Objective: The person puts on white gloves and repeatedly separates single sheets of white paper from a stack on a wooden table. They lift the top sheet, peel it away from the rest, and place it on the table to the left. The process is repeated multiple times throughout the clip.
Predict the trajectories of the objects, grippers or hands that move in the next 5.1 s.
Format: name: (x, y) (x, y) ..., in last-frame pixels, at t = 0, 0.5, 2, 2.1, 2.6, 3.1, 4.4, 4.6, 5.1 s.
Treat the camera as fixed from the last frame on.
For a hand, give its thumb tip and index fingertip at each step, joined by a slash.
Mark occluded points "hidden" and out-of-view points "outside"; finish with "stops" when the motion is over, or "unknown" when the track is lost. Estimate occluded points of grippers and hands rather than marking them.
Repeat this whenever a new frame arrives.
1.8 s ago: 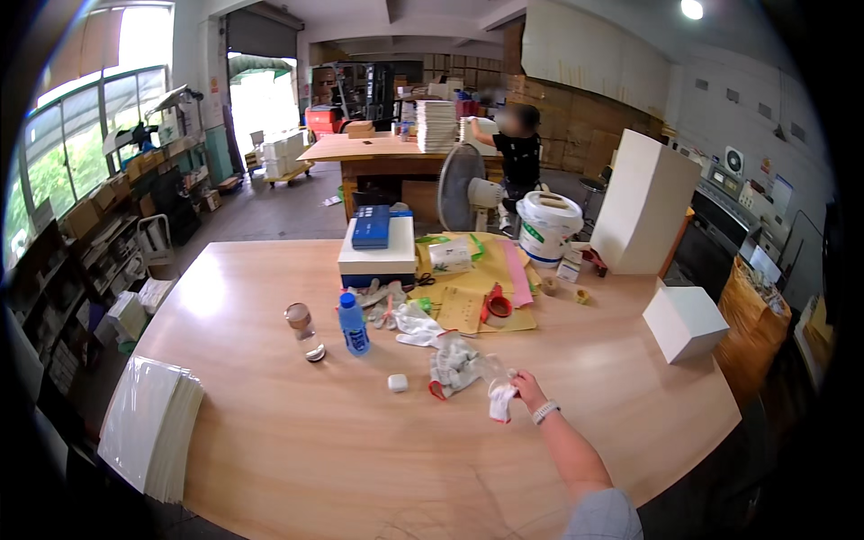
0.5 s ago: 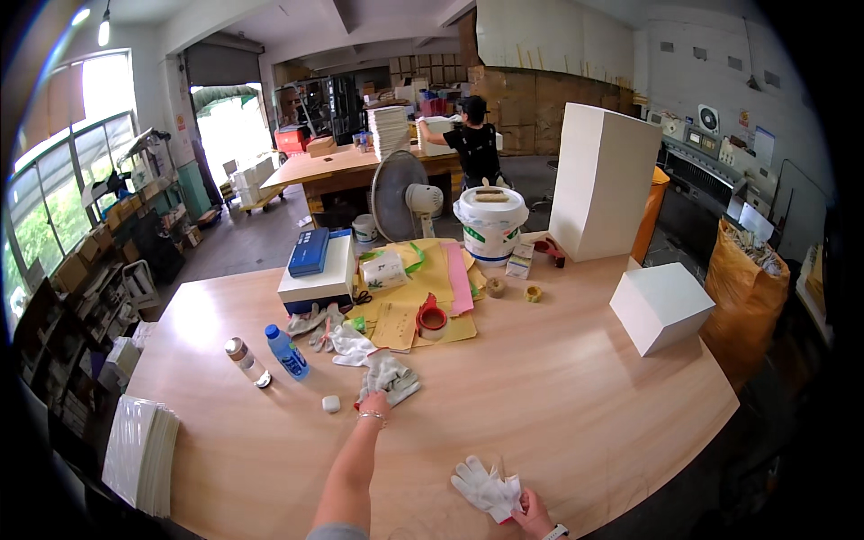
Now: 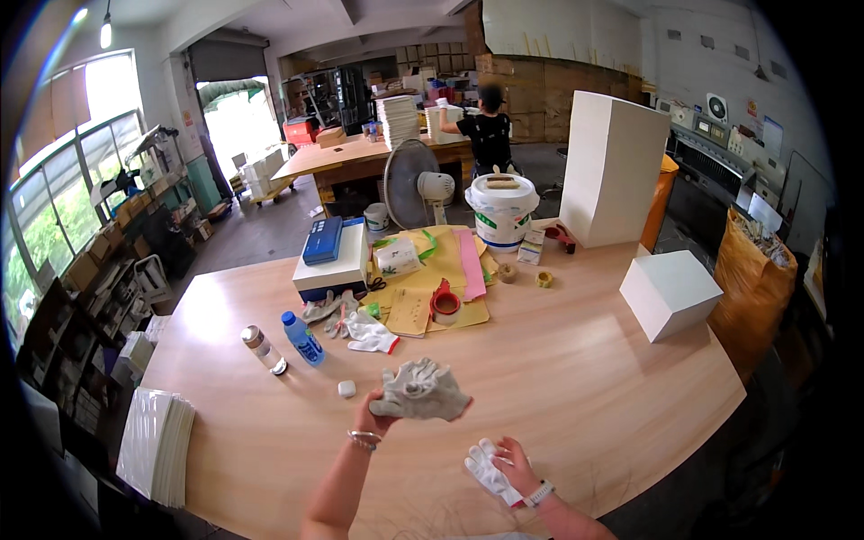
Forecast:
grayish work glove with red cuff: (423, 391) (441, 471) (394, 486) (403, 487) (389, 499) (387, 486) (400, 491) (413, 502) (415, 485)
left hand: (376, 391)/(387, 390) (420, 464)/(427, 460) (400, 509)/(397, 506) (408, 512)/(405, 510) (397, 501)/(396, 501) (417, 499)/(419, 496) (415, 499)/(412, 489) (415, 497)/(411, 493) (425, 489)/(429, 493)
right hand: (489, 461)/(501, 437) (462, 468)/(456, 458) (405, 510)/(405, 498) (411, 519)/(415, 507) (403, 493)/(399, 490) (398, 461)/(373, 466) (377, 499)/(368, 485) (382, 506)/(372, 492) (384, 501)/(375, 485)

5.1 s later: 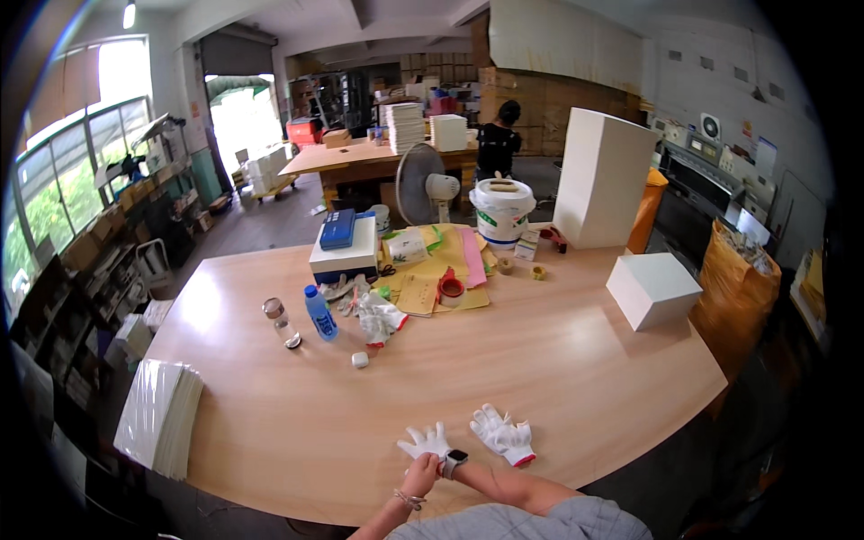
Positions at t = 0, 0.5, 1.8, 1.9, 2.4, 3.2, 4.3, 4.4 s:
white glove with red cuff: (504, 435) (494, 431) (445, 362) stops
grayish work glove with red cuff: (375, 323) (375, 323) (392, 425) (397, 425) (406, 450) (387, 470) hidden hidden
left hand: (435, 455)/(438, 461) (415, 414)/(415, 409) (380, 438)/(385, 437) (388, 446)/(393, 446) (411, 475)/(406, 471) (384, 459)/(398, 446) (360, 439)/(399, 436) unknown
right hand: (396, 466)/(387, 452) (476, 446)/(474, 427) (410, 438)/(406, 424) (394, 458)/(390, 440) (410, 474)/(402, 465) (380, 499)/(374, 492) (420, 473)/(409, 477) (428, 467)/(416, 472)

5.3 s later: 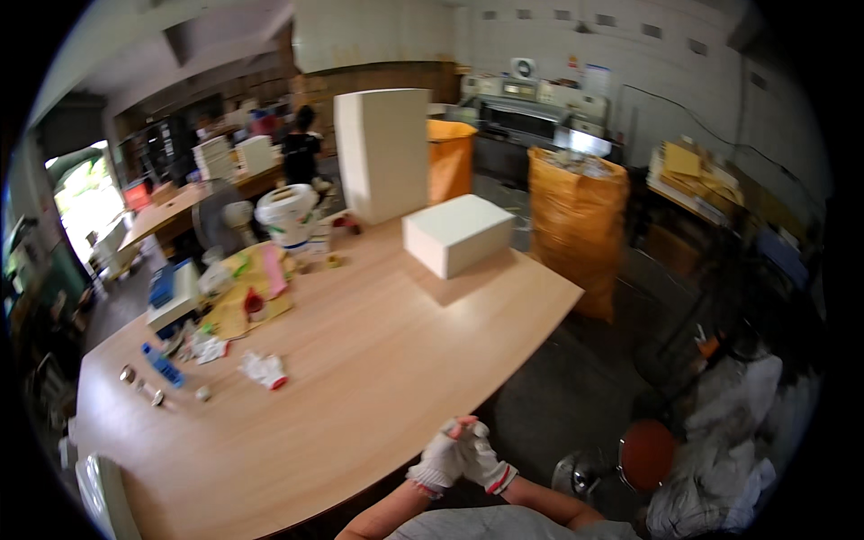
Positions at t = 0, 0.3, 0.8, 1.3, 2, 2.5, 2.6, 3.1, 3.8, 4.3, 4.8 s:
short stack of white paper: (458, 234) (458, 234) (458, 234) (458, 234) (458, 234) (458, 234) (458, 234) (452, 239) (452, 248) (465, 273) (459, 297)
stool with round red-brown seat: (647, 455) (647, 455) (647, 455) (640, 468) (618, 442) hidden hidden hidden hidden hidden hidden
left hand: (443, 428)/(472, 420) (511, 428)/(512, 430) (509, 404)/(506, 384) (493, 395)/(497, 369) (498, 403)/(501, 373) (412, 289)/(403, 297) (418, 268)/(410, 275) (410, 283)/(409, 283) (422, 300)/(413, 307) (406, 323)/(406, 322) (443, 364)/(439, 362)
right hand: (457, 453)/(445, 440) (563, 376)/(535, 366) (581, 411)/(577, 420) (584, 472)/(588, 476) (564, 447)/(564, 449) (580, 275)/(577, 280) (557, 249)/(553, 252) (492, 220)/(485, 230) (472, 220)/(462, 223) (532, 275)/(521, 279) (470, 251)/(459, 264)

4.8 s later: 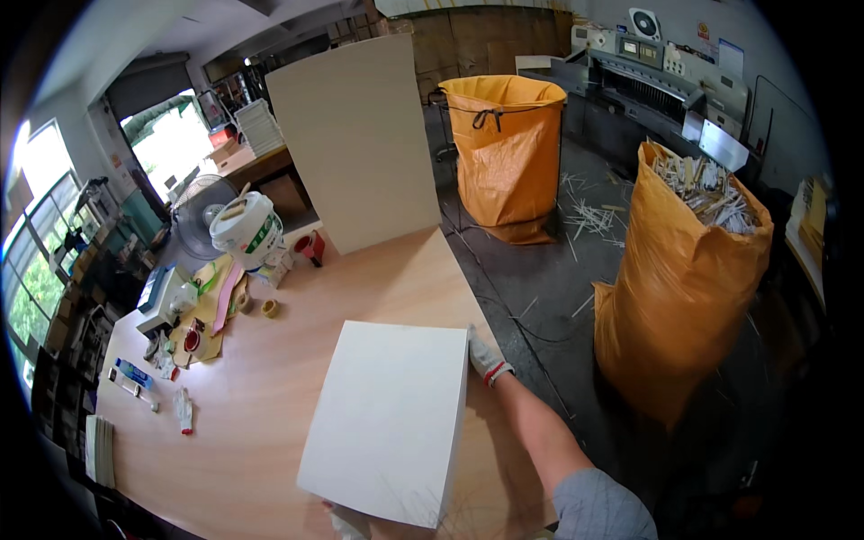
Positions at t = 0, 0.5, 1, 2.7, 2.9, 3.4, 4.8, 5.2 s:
short stack of white paper: (389, 418) (425, 454) (453, 484) (448, 501) (448, 501) (448, 501) (453, 511) (457, 513)
left hand: (329, 486)/(339, 474) (327, 450)/(341, 439) (343, 486)/(356, 475) (367, 504)/(350, 492) (352, 515)/(335, 504) (343, 519)/(345, 500) outside outside
right hand: (469, 328)/(452, 338) (558, 429)/(529, 433) (574, 472)/(552, 472) unknown

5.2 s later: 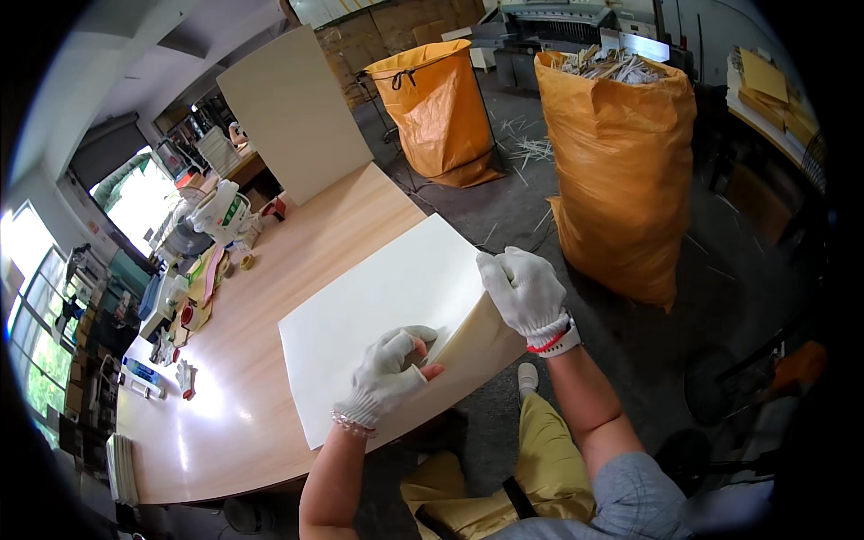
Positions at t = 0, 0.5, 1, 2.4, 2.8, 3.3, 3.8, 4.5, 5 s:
left hand: (435, 368)/(421, 359) (439, 368)/(415, 353) (438, 369)/(417, 351) (441, 365)/(432, 334) (441, 369)/(437, 338) (429, 361)/(435, 332) (439, 365)/(436, 334) (443, 366)/(438, 341) (426, 359)/(438, 330)

